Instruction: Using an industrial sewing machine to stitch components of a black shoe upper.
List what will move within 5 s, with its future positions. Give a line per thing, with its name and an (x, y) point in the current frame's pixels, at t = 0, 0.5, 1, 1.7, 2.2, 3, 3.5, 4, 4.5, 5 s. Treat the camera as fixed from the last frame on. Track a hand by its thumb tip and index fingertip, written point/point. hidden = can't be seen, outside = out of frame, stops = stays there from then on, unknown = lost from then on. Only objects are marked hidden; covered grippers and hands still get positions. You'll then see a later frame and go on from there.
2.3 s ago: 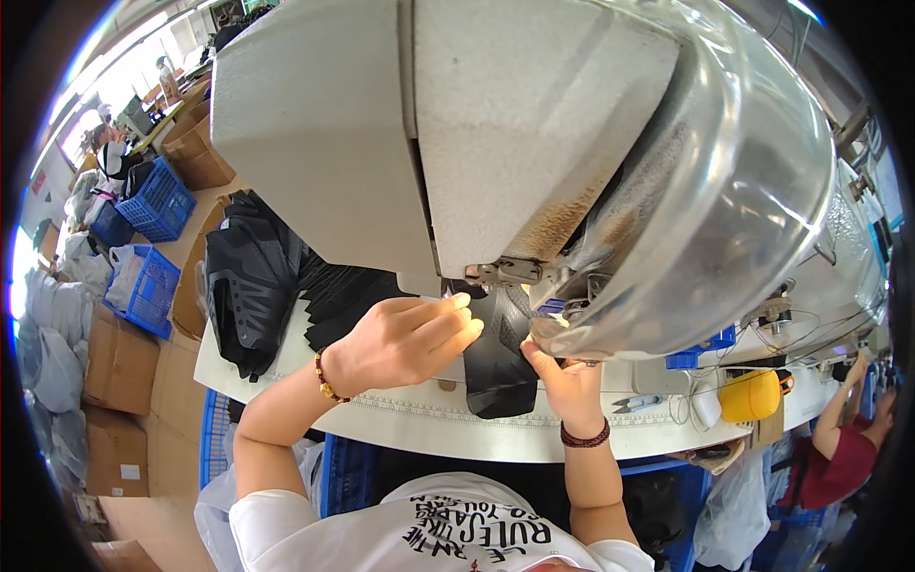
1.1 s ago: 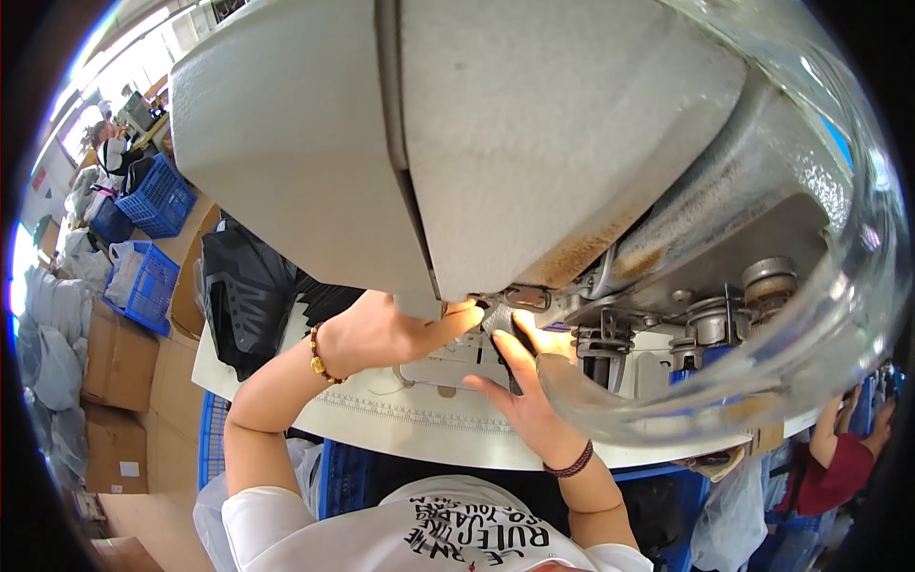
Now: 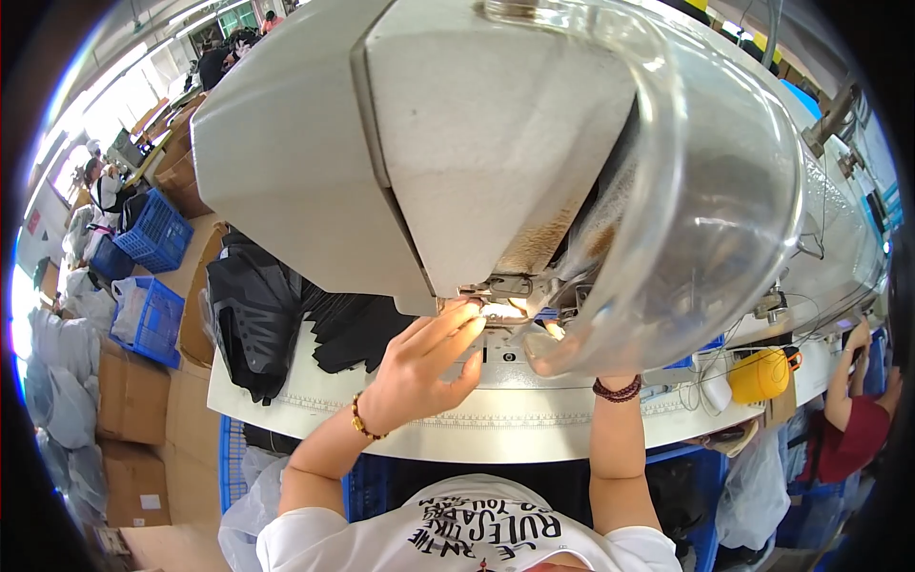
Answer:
black shoe upper: (552, 318) (589, 323) (593, 407) (439, 379) (409, 386) (388, 393) (317, 413) (252, 305) (252, 316) (252, 316)
left hand: (468, 355)/(478, 324) (541, 427)/(552, 402) (529, 475)/(596, 432) (385, 396)/(433, 356) (418, 401)/(426, 343) (395, 407)/(389, 347) (231, 469)/(285, 453) (213, 342)/(219, 339) (399, 316)/(393, 296) (387, 296)/(380, 270)
right hand: (568, 321)/(550, 300) (628, 316)/(635, 303) (696, 427)/(694, 402) (536, 390)/(525, 383) (521, 372)/(511, 347) (519, 370)/(503, 403) (400, 408)/(381, 389) (305, 337)/(306, 319) (500, 441)/(493, 431) (686, 524)/(694, 503)

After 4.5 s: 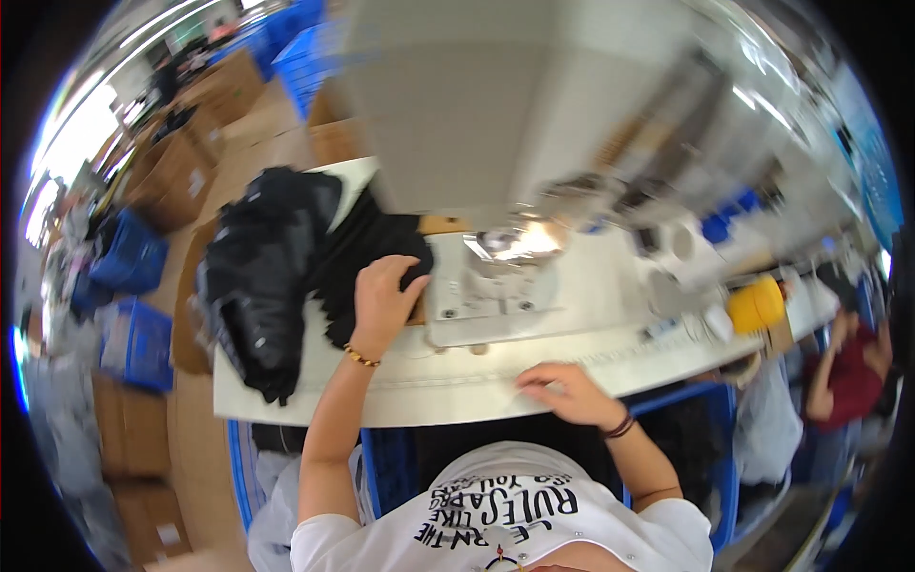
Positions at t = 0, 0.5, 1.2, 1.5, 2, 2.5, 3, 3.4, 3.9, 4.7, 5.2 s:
black shoe upper: hidden (686, 467) (603, 313) (514, 299) (526, 298) (522, 299) (524, 297) (524, 297) (506, 291) (519, 294) (524, 292)
black fabric lining piece: (400, 257) (388, 260) (429, 270) (419, 301) (406, 309) (394, 311) (385, 305) (396, 300) (456, 281) (386, 299) (398, 320)
left hand: (415, 281)/(408, 260) (400, 262)/(391, 236) (423, 280)/(410, 241) (473, 306)/(480, 273) (501, 299)/(516, 272) (498, 295)/(513, 268) (495, 288)/(511, 263) (487, 291)/(510, 264) (475, 265)/(489, 246) (478, 293)/(503, 267) (493, 284)/(509, 257)
right hand: (534, 390)/(526, 382) (710, 460)/(713, 439) (626, 343)/(618, 325) (551, 308)/(529, 282) (561, 318)/(533, 287) (555, 314)/(531, 278) (549, 310)/(529, 273) (549, 312)/(528, 278) (553, 312)/(528, 271) (564, 313)/(536, 279) (561, 295)/(557, 280)

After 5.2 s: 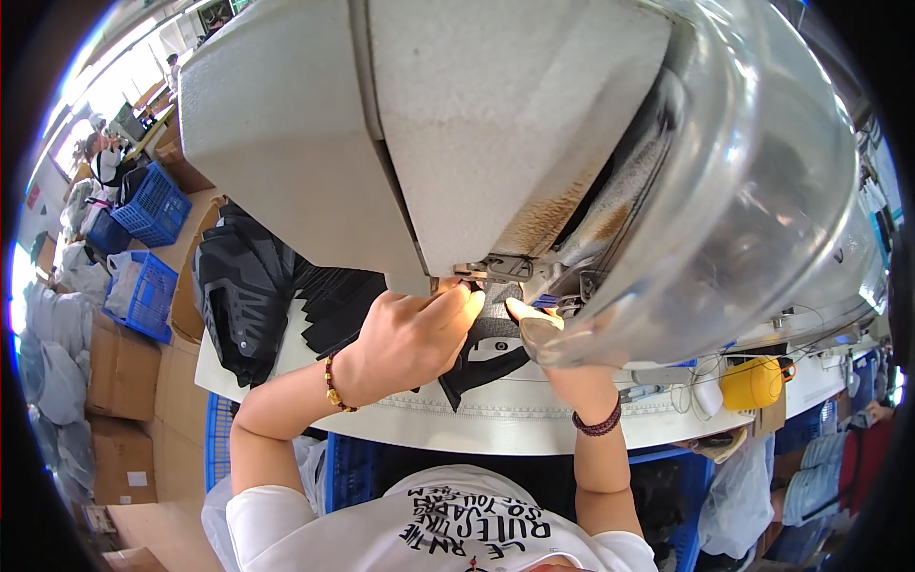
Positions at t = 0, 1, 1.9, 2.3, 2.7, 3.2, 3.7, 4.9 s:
black shoe upper: (489, 336) (512, 362) (498, 338) (500, 334) (501, 340) (502, 329) stops
black fabric lining piece: (350, 343) (419, 430) (448, 317) (450, 312) (455, 300) (450, 306) (448, 305) (468, 292)
left hand: (454, 324)/(473, 300) (495, 336)/(486, 303) (451, 374)/(476, 346) (455, 369)/(478, 341) (457, 361)/(479, 331) (461, 380)/(486, 347) (462, 375)/(486, 343) (467, 342)/(486, 307)
right hand: (533, 343)/(531, 327) (548, 320)/(549, 293) (507, 375)/(516, 343) (503, 372)/(514, 349) (513, 358)/(517, 338) (511, 365)/(520, 338) (511, 361)/(515, 342) (502, 330)/(505, 324)

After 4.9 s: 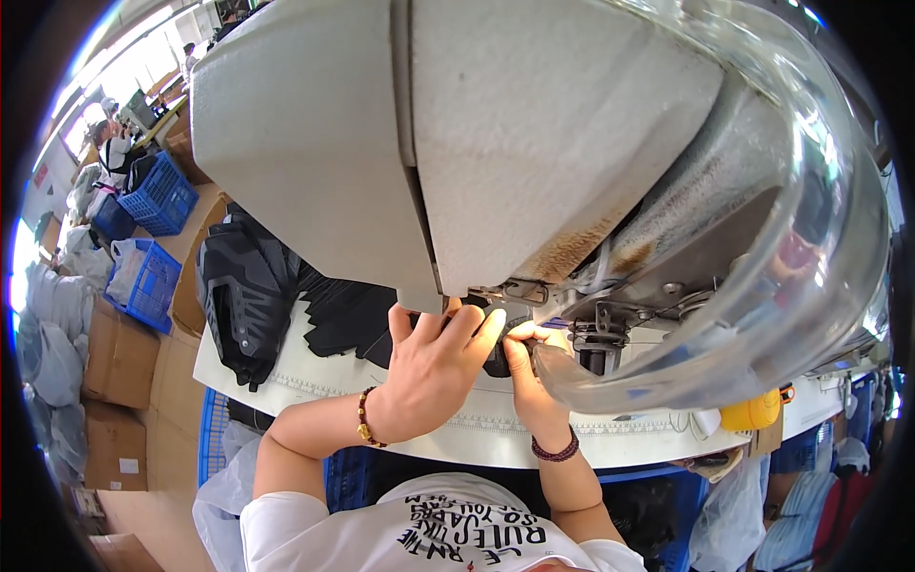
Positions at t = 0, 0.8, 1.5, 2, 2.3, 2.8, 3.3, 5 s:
black shoe upper: (503, 340) (507, 323) (486, 361) (486, 366) (489, 378) (493, 378) (484, 376) (481, 367)
left hand: (472, 356)/(492, 322) (470, 356)/(488, 324) (438, 318)/(479, 315) (430, 319)/(468, 310) (460, 341)/(482, 315) (462, 353)/(484, 327) (464, 339)/(482, 315) (452, 333)/(473, 315)
right hand: (507, 345)/(511, 339) (527, 376)/(520, 346) (558, 356)/(541, 335) (529, 359)/(521, 328) (528, 351)/(510, 322) (496, 357)/(508, 341) (508, 362)/(516, 356) (528, 329)/(528, 315)

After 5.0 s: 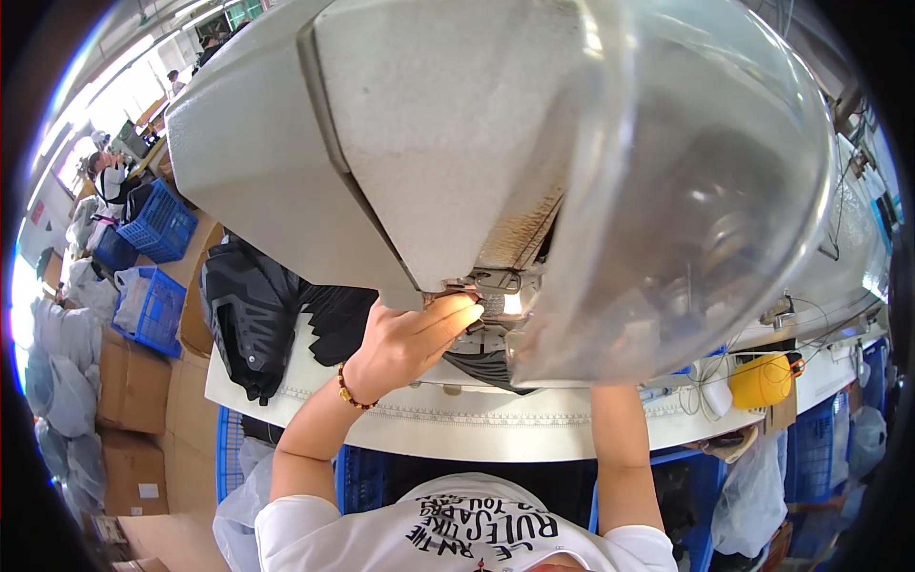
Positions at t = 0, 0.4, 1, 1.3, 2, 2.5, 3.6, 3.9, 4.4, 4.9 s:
black shoe upper: (483, 363) (488, 365) (495, 372) (480, 353) (501, 328) (504, 319) hidden hidden hidden (504, 317)
black fabric lining piece: hidden hidden hidden (447, 316) (470, 398) (489, 398) (470, 410) (466, 415) (477, 412) (484, 405)
left hand: (451, 332)/(469, 312) (455, 333)/(477, 311) (463, 333)/(481, 310) (456, 363)/(442, 339) (464, 365)/(481, 338) (474, 371)/(490, 339) (468, 363)/(479, 341) (469, 367)/(496, 338) (462, 359)/(495, 339) (465, 364)/(488, 341)
right hand: (528, 322)/(527, 308) (525, 323)/(525, 307) (523, 302)/(524, 285) (525, 316)/(528, 300) (543, 352)/(539, 346) (540, 347)/(544, 324) (539, 342)/(522, 330) (540, 357)/(522, 341) (538, 347)/(516, 328) (528, 337)/(521, 316)

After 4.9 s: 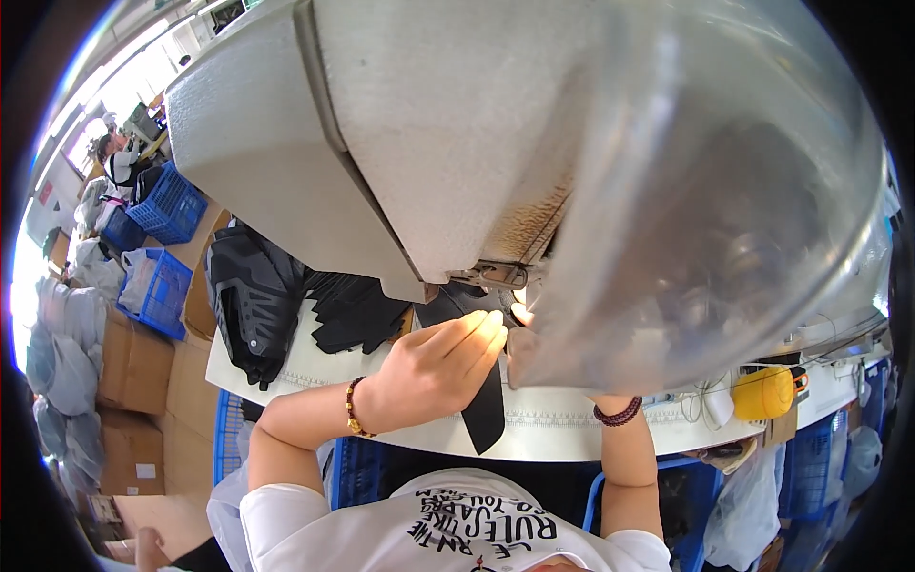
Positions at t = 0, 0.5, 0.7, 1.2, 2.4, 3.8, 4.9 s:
black shoe upper: (508, 312) (503, 326) (501, 327) (494, 324) (506, 330) (488, 349) (461, 334)
black fabric lining piece: (483, 400) (457, 380) (440, 369) (429, 345) (437, 306) hidden (411, 325)
left hand: (466, 358)/(490, 335) (457, 340)/(484, 321) (448, 337)/(481, 316) (433, 324)/(487, 306) (485, 358)/(489, 332) (457, 323)/(472, 302) (430, 280)/(441, 264)
right hand: (531, 333)/(526, 312) (532, 340)/(512, 310) (528, 339)/(510, 314) (525, 339)/(510, 316) (535, 356)/(528, 340) (519, 336)/(511, 310) (471, 344)/(482, 316)

